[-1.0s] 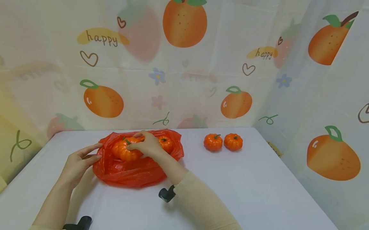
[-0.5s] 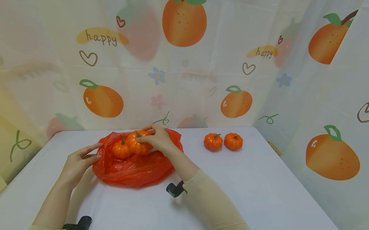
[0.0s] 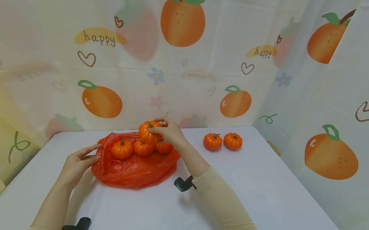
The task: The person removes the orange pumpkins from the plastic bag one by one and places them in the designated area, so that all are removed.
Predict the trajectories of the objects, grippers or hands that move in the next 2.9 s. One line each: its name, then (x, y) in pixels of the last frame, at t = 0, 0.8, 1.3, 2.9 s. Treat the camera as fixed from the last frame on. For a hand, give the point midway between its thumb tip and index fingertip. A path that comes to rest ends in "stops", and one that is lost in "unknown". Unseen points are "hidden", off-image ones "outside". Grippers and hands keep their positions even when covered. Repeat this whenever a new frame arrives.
small orange pumpkin: (150, 132) (174, 122) (192, 121) (238, 125)
right hand: (146, 125) (170, 115) (189, 114) (238, 119)

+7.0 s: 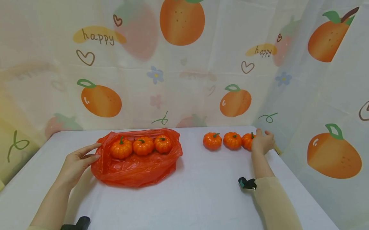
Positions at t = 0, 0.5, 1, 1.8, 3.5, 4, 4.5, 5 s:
right hand: (257, 129) (239, 119) (213, 113) (165, 108) (153, 135) (155, 138) (156, 138) (157, 139)

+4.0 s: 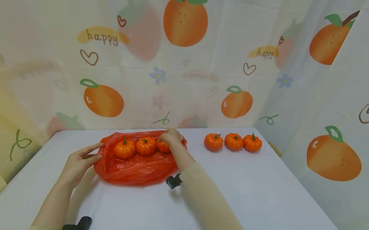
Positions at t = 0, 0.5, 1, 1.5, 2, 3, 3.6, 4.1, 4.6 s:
small orange pumpkin: (165, 144) (165, 144) (165, 144) (165, 144) (165, 144) (162, 139) (166, 131) (177, 128) (189, 131)
right hand: (156, 138) (158, 138) (159, 140) (159, 140) (160, 140) (158, 135) (161, 129) (173, 126) (185, 129)

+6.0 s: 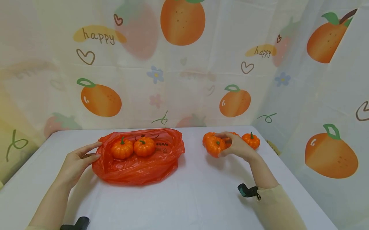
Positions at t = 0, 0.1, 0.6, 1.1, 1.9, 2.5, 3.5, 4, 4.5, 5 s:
small orange pumpkin: (216, 146) (216, 147) (218, 154) (221, 158) stops
right hand: (212, 145) (212, 146) (215, 153) (217, 156) (216, 157) (217, 156) (212, 143) (204, 132) (190, 128) (171, 126)

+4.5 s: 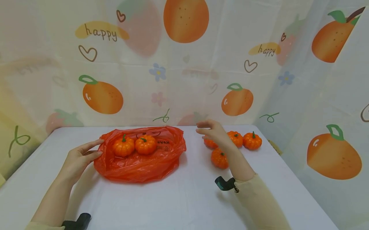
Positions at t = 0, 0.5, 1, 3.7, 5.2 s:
small orange pumpkin: (146, 145) (146, 145) (146, 145) (147, 145) (150, 135)
right hand: (191, 127) (173, 124) (159, 119) (144, 141) (144, 130)

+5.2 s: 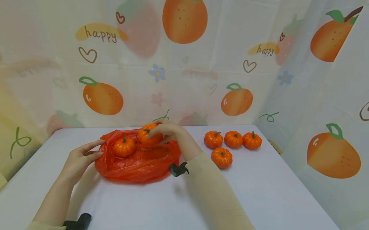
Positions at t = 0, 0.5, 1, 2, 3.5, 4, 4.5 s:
small orange pumpkin: (150, 135) (156, 132) (165, 129) (192, 126) (229, 137) (236, 142) (244, 150)
right hand: (144, 131) (150, 128) (159, 125) (187, 122) (223, 133) (232, 139) (240, 146)

